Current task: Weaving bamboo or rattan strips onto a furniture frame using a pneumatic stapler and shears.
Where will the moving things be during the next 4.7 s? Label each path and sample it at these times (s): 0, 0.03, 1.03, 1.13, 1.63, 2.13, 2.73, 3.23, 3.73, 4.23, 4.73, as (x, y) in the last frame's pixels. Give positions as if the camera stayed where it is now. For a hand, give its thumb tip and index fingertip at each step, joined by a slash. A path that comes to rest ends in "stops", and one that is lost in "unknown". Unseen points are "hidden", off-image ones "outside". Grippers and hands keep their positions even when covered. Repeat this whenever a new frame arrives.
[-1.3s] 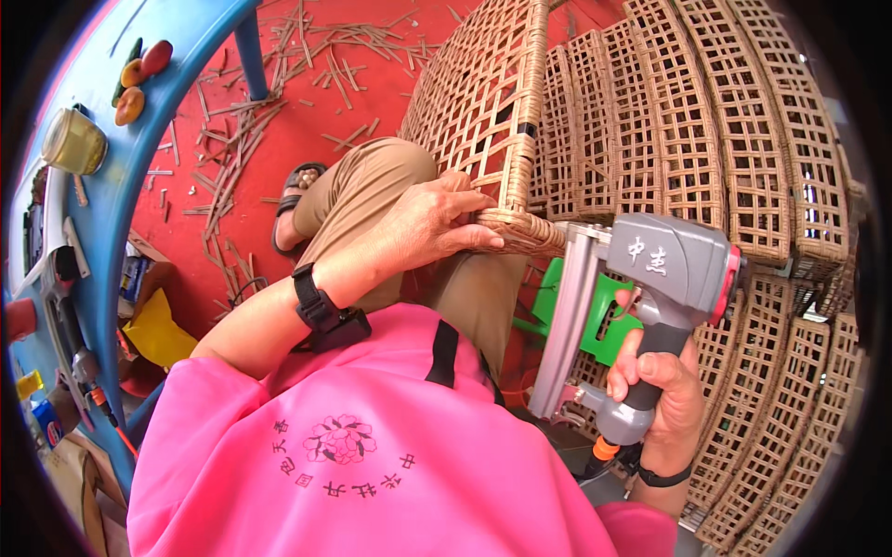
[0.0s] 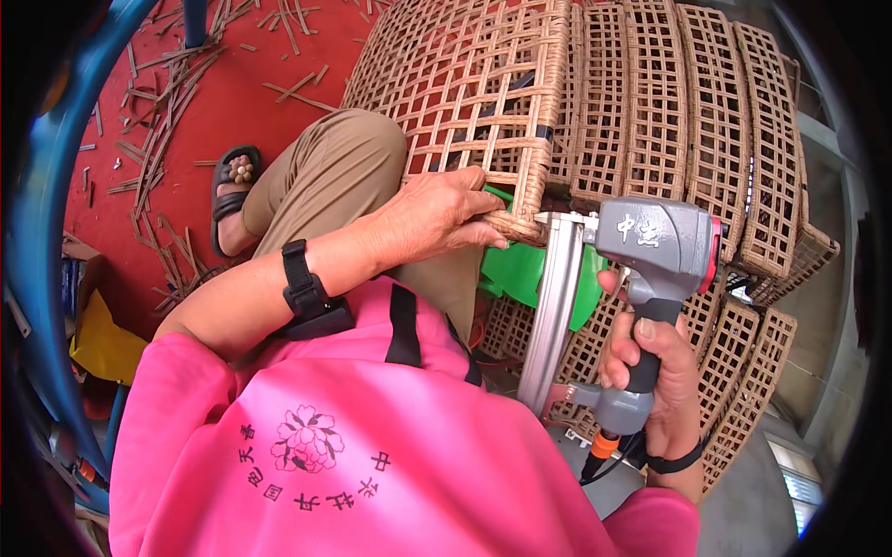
gray pneumatic stapler: (638, 285) (638, 286) (623, 278) (614, 279) (595, 312) (551, 297) (519, 270) (515, 266) (537, 275) (571, 309) (571, 309)
woven rattan furniture frame: (474, 97) (475, 98) (482, 94) (483, 93) (514, 156) (517, 171) (484, 154) (515, 119) (566, 109) (540, 116) (538, 124)
left hand: (499, 250)/(493, 209) (499, 250)/(493, 209) (490, 238)/(479, 198) (493, 238)/(482, 189) (502, 228)/(516, 195) (489, 228)/(494, 195) (428, 219)/(424, 191) (416, 212)/(414, 191) (478, 193)/(477, 167) (548, 259)/(561, 230) (536, 233)/(548, 226)
right hand: (641, 322)/(605, 282) (639, 322)/(604, 282) (624, 330)/(594, 273) (620, 338)/(591, 273) (610, 350)/(591, 299) (553, 304)/(556, 288) (506, 270)/(525, 268) (490, 255)/(512, 259) (515, 246)/(533, 249) (491, 211)/(493, 191) (488, 214)/(489, 195)

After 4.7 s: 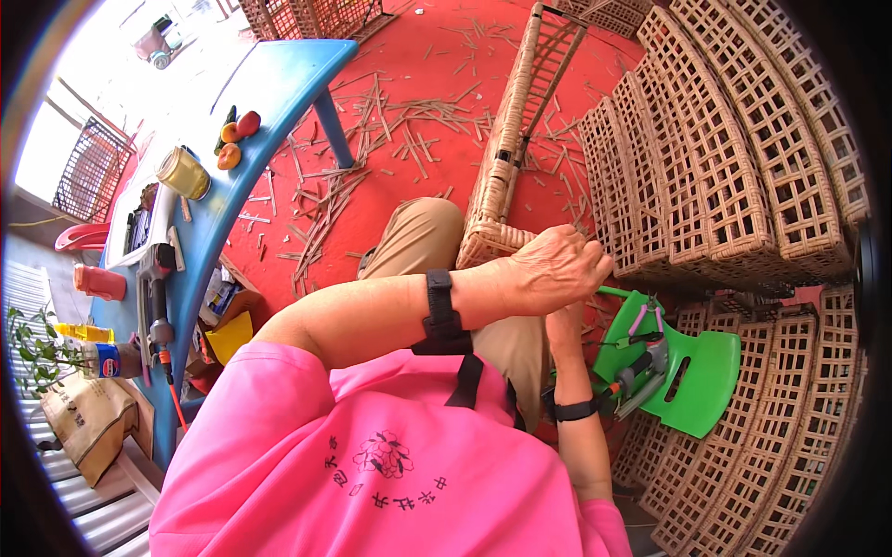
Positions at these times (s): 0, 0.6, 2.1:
woven rattan furniture frame: (513, 160) (475, 121) (473, 164)
left hand: (578, 277)/(587, 266) (454, 277)/(476, 261) (321, 143)/(305, 138)
right hand: (548, 276)/(556, 263) (588, 180)/(606, 167) (692, 175)/(703, 187)

